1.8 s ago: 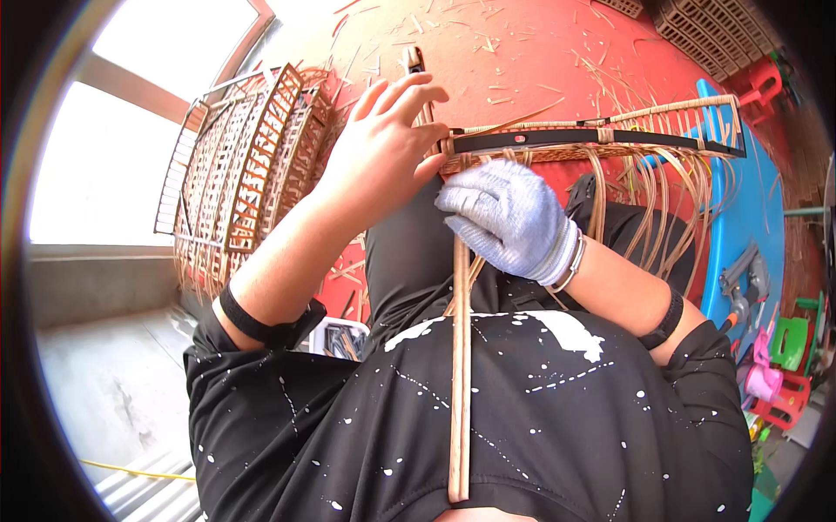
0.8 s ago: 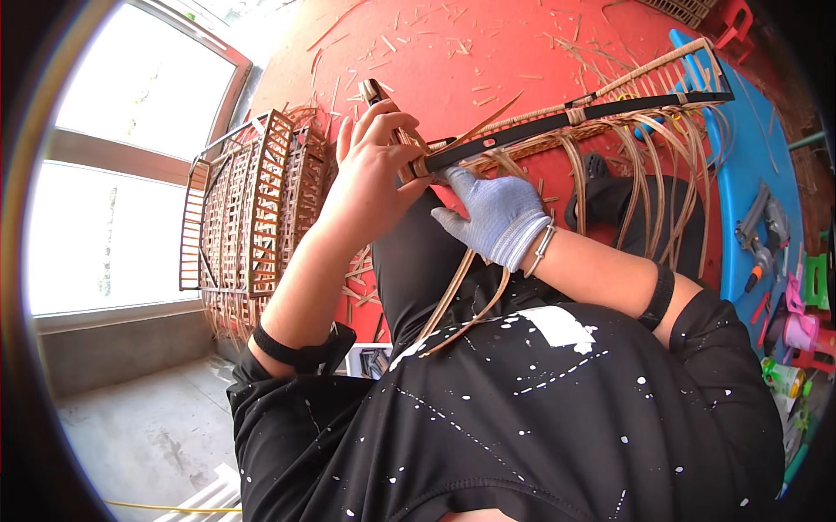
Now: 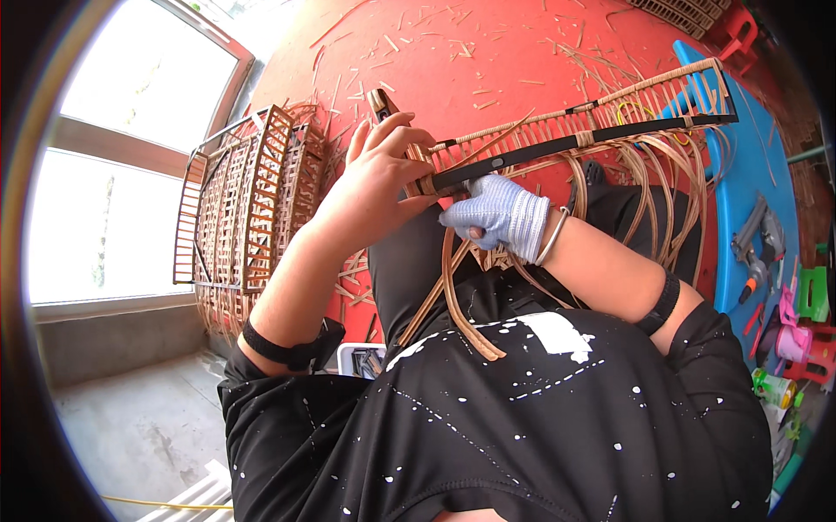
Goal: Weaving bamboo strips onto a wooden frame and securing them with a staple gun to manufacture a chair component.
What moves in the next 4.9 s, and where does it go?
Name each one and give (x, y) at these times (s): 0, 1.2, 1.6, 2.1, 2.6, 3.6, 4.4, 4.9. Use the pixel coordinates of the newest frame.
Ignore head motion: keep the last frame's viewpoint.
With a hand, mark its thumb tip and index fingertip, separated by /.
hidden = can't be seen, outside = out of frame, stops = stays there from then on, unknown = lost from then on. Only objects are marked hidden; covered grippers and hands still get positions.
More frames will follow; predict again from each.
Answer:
black chair frame with woven strips: (559, 141) (555, 136) (551, 140) (540, 156) (603, 132) (565, 124) (569, 123) (566, 130)
short tan bamboo strip: (460, 196) (474, 228) (531, 228) (488, 74) (447, 106) (461, 143) hidden hidden
left hand: (423, 201)/(429, 171) (442, 198)/(446, 164) (467, 199)/(469, 179) (464, 176)/(455, 149) (479, 187)/(454, 161) (469, 179)/(450, 154) (452, 182)/(444, 159) (446, 187)/(436, 161)
right hand: (434, 218)/(432, 200) (472, 252)/(474, 255) (549, 283)/(531, 268) (475, 178)/(472, 180) (476, 101)/(494, 136) (401, 71)/(423, 77) (414, 85)/(425, 76) (461, 202)/(455, 186)

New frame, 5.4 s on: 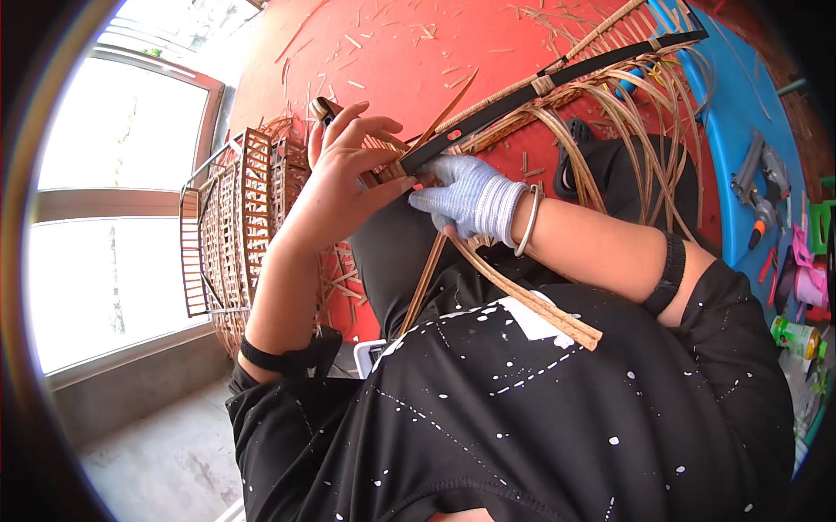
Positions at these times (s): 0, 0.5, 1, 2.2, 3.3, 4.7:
black chair frame with woven strips: (520, 99) (523, 99) (531, 107) (543, 111) (537, 111) (516, 113)
short tan bamboo strip: hidden hidden hidden (344, 226) (361, 142) (435, 80)
left hand: (404, 186)/(396, 165) (410, 191)/(405, 161) (417, 201)/(414, 169) (388, 221)/(454, 231) (377, 152)/(412, 217) (432, 198)/(411, 178)
right hand: (409, 200)/(405, 193) (413, 199)/(419, 195) (432, 221)/(431, 204) (434, 196)/(419, 168) (432, 188)/(424, 172) (431, 151)/(424, 151)

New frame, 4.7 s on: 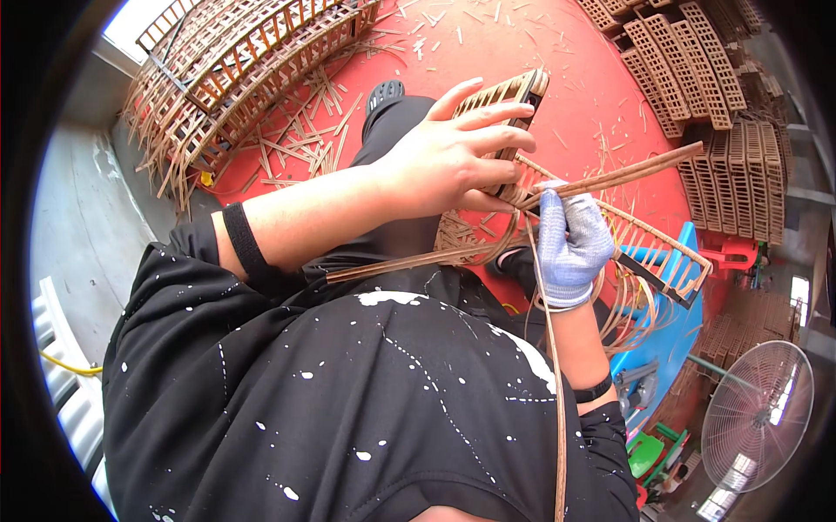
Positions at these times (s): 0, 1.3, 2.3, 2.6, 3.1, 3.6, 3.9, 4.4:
black chair frame with woven strips: (617, 245) (615, 241) (597, 231) (585, 225) (590, 239) (602, 251) (584, 238) (543, 219)
short tan bamboo strip: (614, 176) (575, 122) (542, 103) (547, 106) (564, 138) (580, 154) (584, 154) (590, 156)
gray pneumatic staple gun: (634, 389) (634, 389) (638, 391) (625, 387) (628, 386) (674, 365) (647, 321) (604, 298)
left hand: (495, 208)/(504, 180) (533, 186)/(524, 169) (499, 148)/(483, 145) (507, 156)/(493, 156) (517, 188)/(505, 179) (541, 204)/(531, 197) (545, 201)/(538, 194) (552, 203)/(544, 199)
right hand: (547, 191)/(544, 185) (551, 152)/(542, 165) (641, 399)/(638, 405) (628, 399)/(615, 408) (639, 381)/(631, 388) (674, 366)/(674, 361) (627, 340)/(643, 312) (588, 315)/(608, 276)

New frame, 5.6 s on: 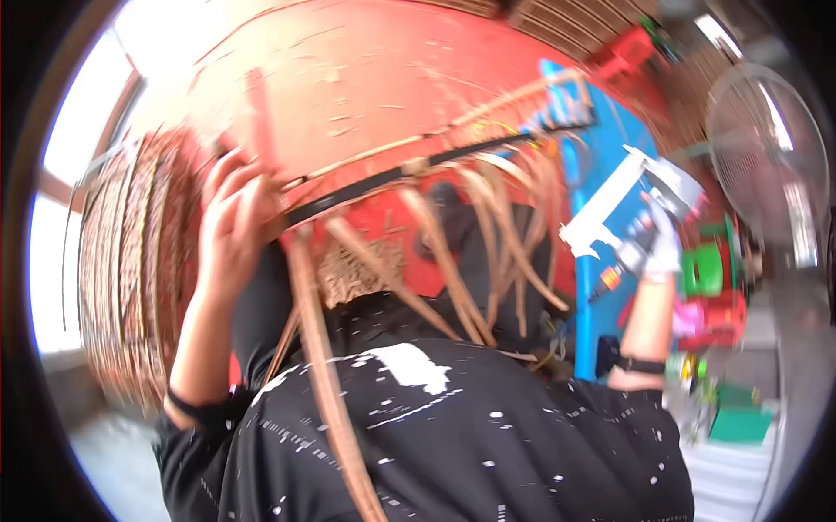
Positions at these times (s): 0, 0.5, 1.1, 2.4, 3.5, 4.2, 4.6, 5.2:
black chair frame with woven strips: (411, 167) (411, 154) (403, 164) (393, 170) (382, 179) stops
short tan bamboo strip: (261, 130) (215, 143) (236, 133) (295, 118) (195, 159) hidden hidden hidden
gray pneumatic staple gun: (640, 202) (644, 248) (613, 242) stops
red-handled scissors: (626, 318) (626, 318) (632, 317) (370, 209) (447, 169) (632, 279) hidden hidden
left hand: (270, 185)/(285, 181) (196, 191)/(233, 184) (216, 193)/(244, 176) (281, 211)/(281, 200) (202, 213)/(211, 197) (204, 263)/(202, 255) (220, 263)/(214, 245) (237, 244)/(232, 221)
right hand: (653, 201)/(644, 198) (649, 241)/(631, 248) (615, 314)/(635, 326) (447, 195)/(436, 172) (487, 159)/(484, 137) (636, 261)/(655, 275) (640, 287)/(651, 305) (611, 192)/(615, 183)

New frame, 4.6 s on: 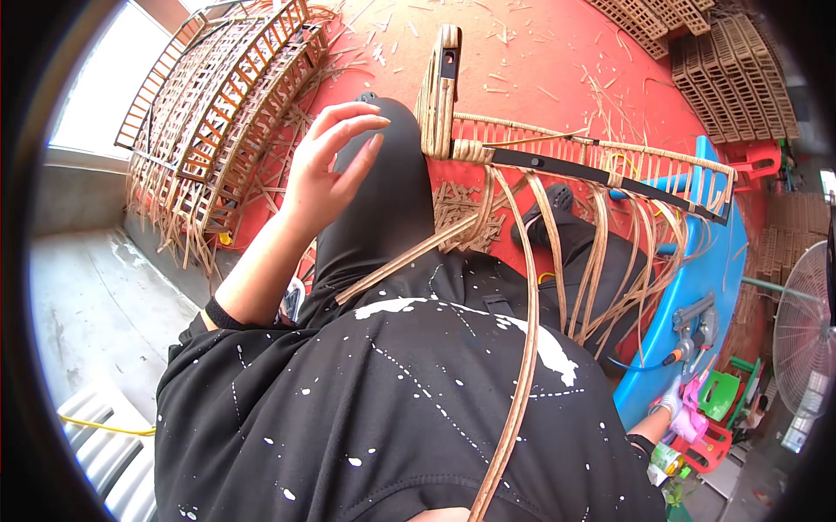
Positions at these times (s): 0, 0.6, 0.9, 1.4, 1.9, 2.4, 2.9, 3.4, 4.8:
black chair frame with woven strips: (581, 164) (581, 164) (593, 170) (633, 178) (552, 150) (564, 153) (623, 164) (601, 161) (583, 174)
long tan bamboo strip: (530, 339) (530, 339) (520, 309) (530, 92) (498, 81) (542, 13) (484, 108) (496, 50) (507, 183)
left hand: (377, 143)/(385, 122) (423, 137)/(442, 112) (466, 101)/(479, 62) (467, 109)/(483, 74) (475, 113)/(488, 86) (476, 101)/(481, 68) (490, 144)/(499, 113) (467, 158)/(483, 128) (465, 174)/(475, 149)
right hand: (672, 372)/(669, 393) (710, 283)/(716, 277) (499, 230)/(494, 189) (576, 116)/(578, 172) (565, 92)/(595, 155) (551, 15)/(539, 61) (494, 87)/(497, 85) (478, 84)/(485, 91) (477, 202)/(495, 180)

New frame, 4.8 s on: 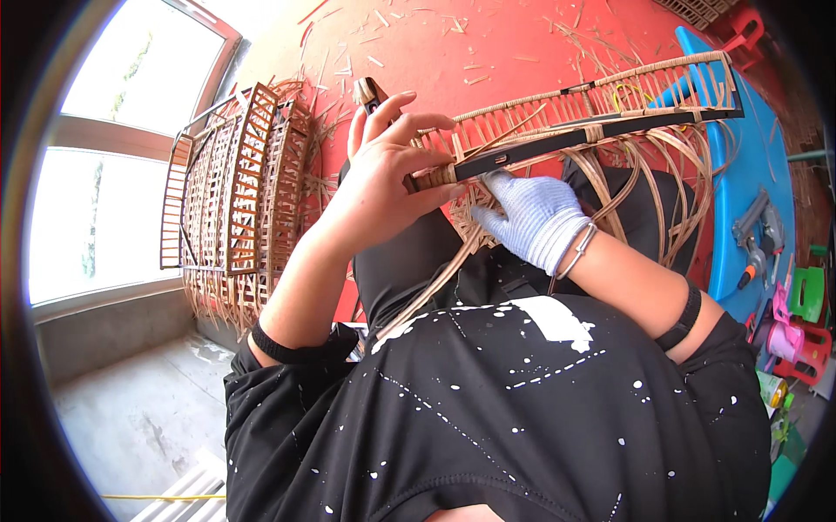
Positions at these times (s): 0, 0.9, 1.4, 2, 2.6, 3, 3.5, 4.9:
black chair frame with woven strips: (568, 133) (567, 127) (560, 114) (537, 134) (581, 112) (593, 116) (576, 131) (570, 125)
long tan bamboo strip: (477, 187) (470, 195) (496, 188) (477, 94) (475, 153) (465, 164) (463, 141) (507, 186)
left hand: (446, 191)/(444, 164) (452, 193)/(447, 162) (447, 169)/(446, 136) (463, 189)/(462, 157) (461, 190)/(456, 156) (463, 187)/(459, 158) (462, 188)/(458, 155) (471, 181)/(479, 143)
right hand: (474, 208)/(486, 179) (454, 214)/(455, 199) (499, 215)/(511, 244) (461, 65)/(502, 87) (444, 123)/(462, 121) (440, 105)/(456, 88) (489, 199)/(475, 184) (520, 190)/(538, 230)

